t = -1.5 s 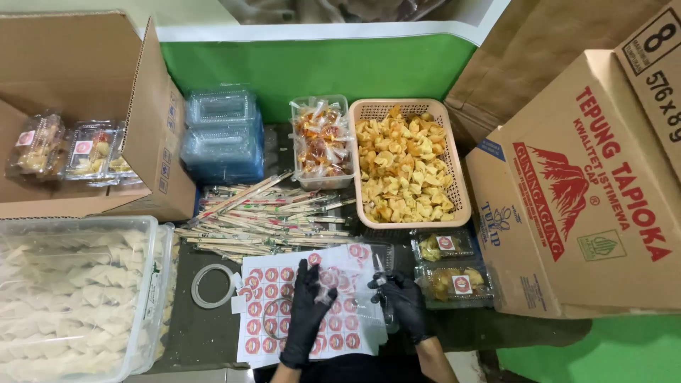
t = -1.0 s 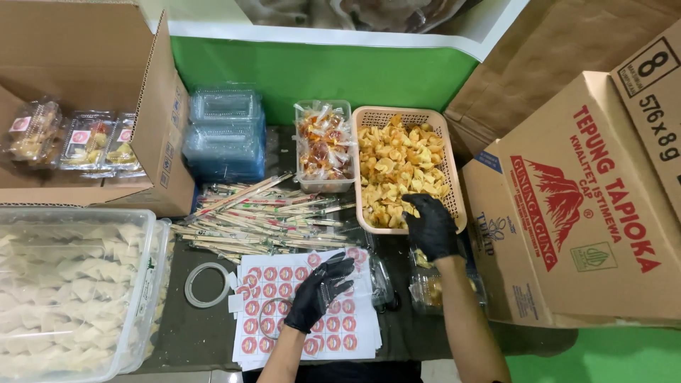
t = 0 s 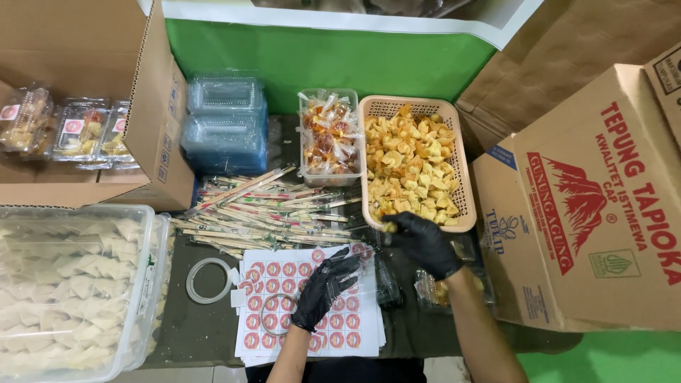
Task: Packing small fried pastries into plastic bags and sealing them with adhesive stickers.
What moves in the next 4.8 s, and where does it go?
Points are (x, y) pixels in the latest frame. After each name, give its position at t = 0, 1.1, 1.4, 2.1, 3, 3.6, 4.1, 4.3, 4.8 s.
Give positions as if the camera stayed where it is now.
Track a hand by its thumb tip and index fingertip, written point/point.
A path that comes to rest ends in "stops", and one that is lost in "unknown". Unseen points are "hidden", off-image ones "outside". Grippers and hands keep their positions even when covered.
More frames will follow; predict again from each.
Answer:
small fried pastry: (389, 227) (339, 281) stops
small fried pastry: hidden hidden hidden hidden (390, 207) (343, 287) stops
right hand: (392, 232)/(391, 228) (406, 214)/(411, 203) (396, 213)/(409, 205) (376, 205)/(368, 190) (393, 212)/(396, 196) (353, 289)/(344, 280) (416, 189)/(430, 172) (414, 190)/(420, 174) (427, 192)/(431, 178)

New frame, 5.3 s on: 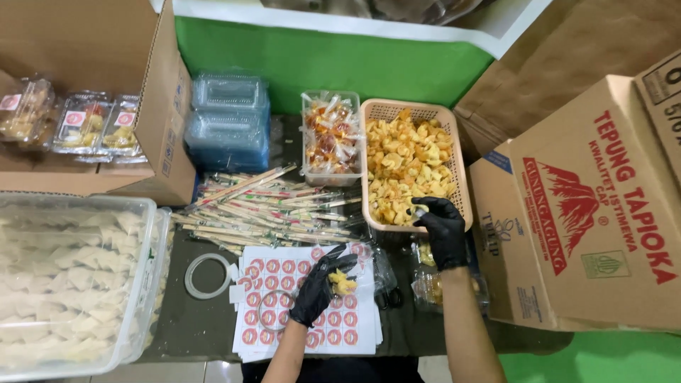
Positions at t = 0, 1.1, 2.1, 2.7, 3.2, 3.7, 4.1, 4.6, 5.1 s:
small fried pastry: (419, 210) (351, 269) stops
right hand: (415, 212)/(419, 199) (370, 264)/(359, 254) (427, 174)/(427, 167) (455, 170)/(458, 164) (437, 195)/(435, 177) (435, 193)/(443, 177) (436, 191)/(444, 175) (438, 190)/(441, 178) (439, 190)/(441, 184)

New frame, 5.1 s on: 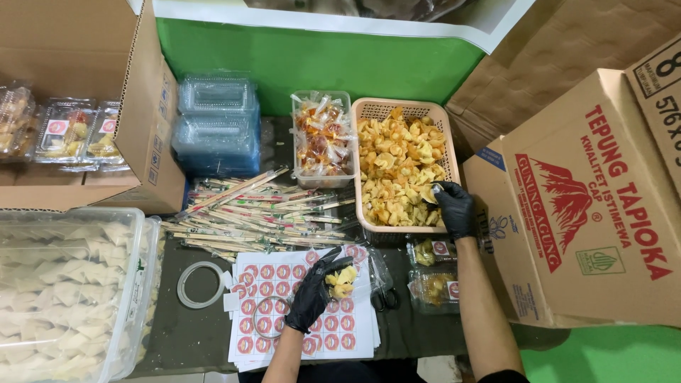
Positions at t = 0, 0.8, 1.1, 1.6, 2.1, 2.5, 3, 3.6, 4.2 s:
small fried pastry: (430, 194) (348, 271) (348, 282) stops
right hand: (433, 190)/(435, 184) (363, 273)/(349, 262) (359, 289)/(351, 275) (405, 229)/(408, 215) (417, 216)/(424, 207) (412, 215)/(426, 205) (415, 212)/(424, 203) (402, 210)/(405, 196) (411, 196)/(414, 181)

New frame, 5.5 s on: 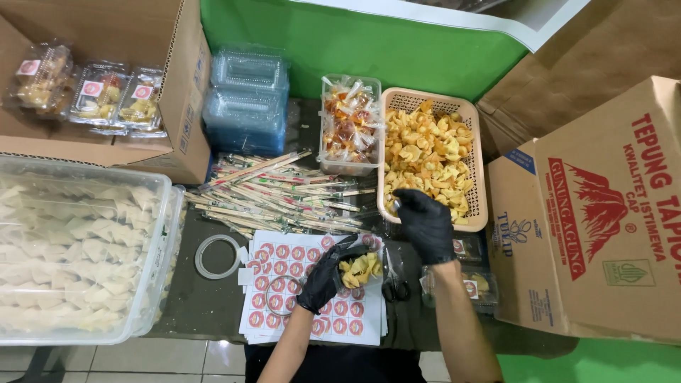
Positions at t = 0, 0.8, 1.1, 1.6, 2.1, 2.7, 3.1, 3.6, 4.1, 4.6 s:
clear plastic clamshell container: (364, 267) (362, 269) (364, 266) (364, 268) (363, 269) (364, 271) (367, 271) (355, 273) (348, 279) (348, 278)
small chili sauce packet: hidden (361, 136) (370, 148) (383, 128) (382, 250) (382, 257) (384, 261) (375, 269) (363, 274) (369, 275)
left hand: (343, 244)/(357, 239) (347, 260)/(361, 246) (335, 257)/(341, 245) (342, 256)/(361, 244) (343, 250)/(356, 240) (340, 257)/(356, 243) (349, 261)/(362, 243) (331, 251)/(337, 238) (331, 262)/(309, 235) (304, 252)/(296, 235)
right hand: (392, 210)/(391, 194) (370, 140)/(368, 132) (374, 151)/(378, 138) (394, 144)/(396, 135) (398, 260)/(389, 250) (396, 281)/(389, 264) (409, 268)/(404, 246) (392, 276)/(394, 253) (399, 276)/(400, 266) (392, 279)/(391, 267)

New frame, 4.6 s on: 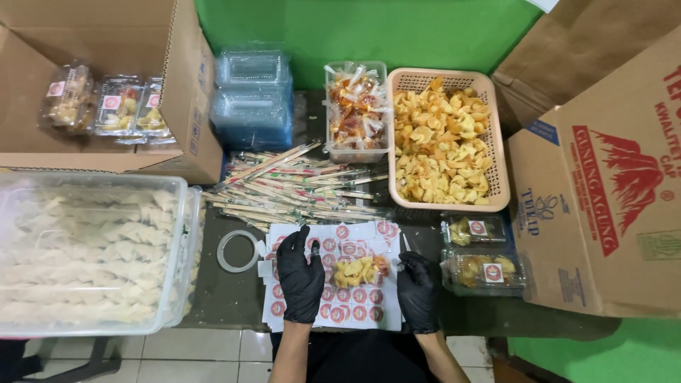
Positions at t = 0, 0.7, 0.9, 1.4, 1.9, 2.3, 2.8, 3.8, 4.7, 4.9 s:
thin roll of clear tape: (301, 286) (304, 285) (304, 285) (351, 285) (385, 305) (379, 308) (377, 305) (388, 321) (387, 325) (387, 309)
left hand: (315, 245)/(306, 228) (295, 283)/(297, 273) (313, 305)/(316, 293) (360, 306)/(361, 301) (382, 296)/(357, 261) (357, 286)/(361, 274) (356, 283)/(362, 273) (377, 298)/(386, 289) (371, 289)/(381, 286) (419, 335)/(395, 262)
right hand: (404, 267)/(402, 255) (406, 277)/(407, 267) (407, 276)/(407, 266) (374, 290)/(383, 275) (390, 291)/(405, 277) (389, 293)/(413, 282) (391, 297)/(415, 275) (392, 310)/(417, 303) (409, 299)/(411, 279) (401, 282)/(403, 276)

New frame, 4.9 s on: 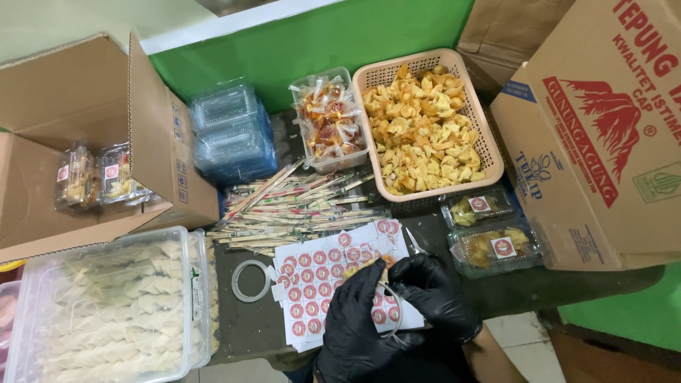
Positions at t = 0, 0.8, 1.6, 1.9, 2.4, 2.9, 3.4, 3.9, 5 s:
thin roll of clear tape: (385, 312) (383, 302) (381, 304) (379, 303) (366, 298) (362, 297) (367, 300) (372, 302) hidden
black-handled scissors: (416, 247) hidden hidden hidden (421, 252) (423, 247) (401, 293) (406, 295) (422, 253)
left hand: (419, 333)/(381, 264) (397, 307)/(374, 254) (397, 310)/(398, 272) (397, 310)/(392, 269) (383, 299)/(370, 260) (380, 297)/(365, 257) (387, 303)/(374, 257) (389, 307)/(381, 262) (331, 293)/(303, 264)
right hand: (394, 282)/(395, 276) (403, 265)/(407, 253) (398, 262)/(401, 251) (411, 255)/(412, 231) (420, 263)/(429, 257) (419, 261)/(423, 250) (410, 308)/(394, 288) (414, 305)/(397, 290) (415, 261)/(420, 256)

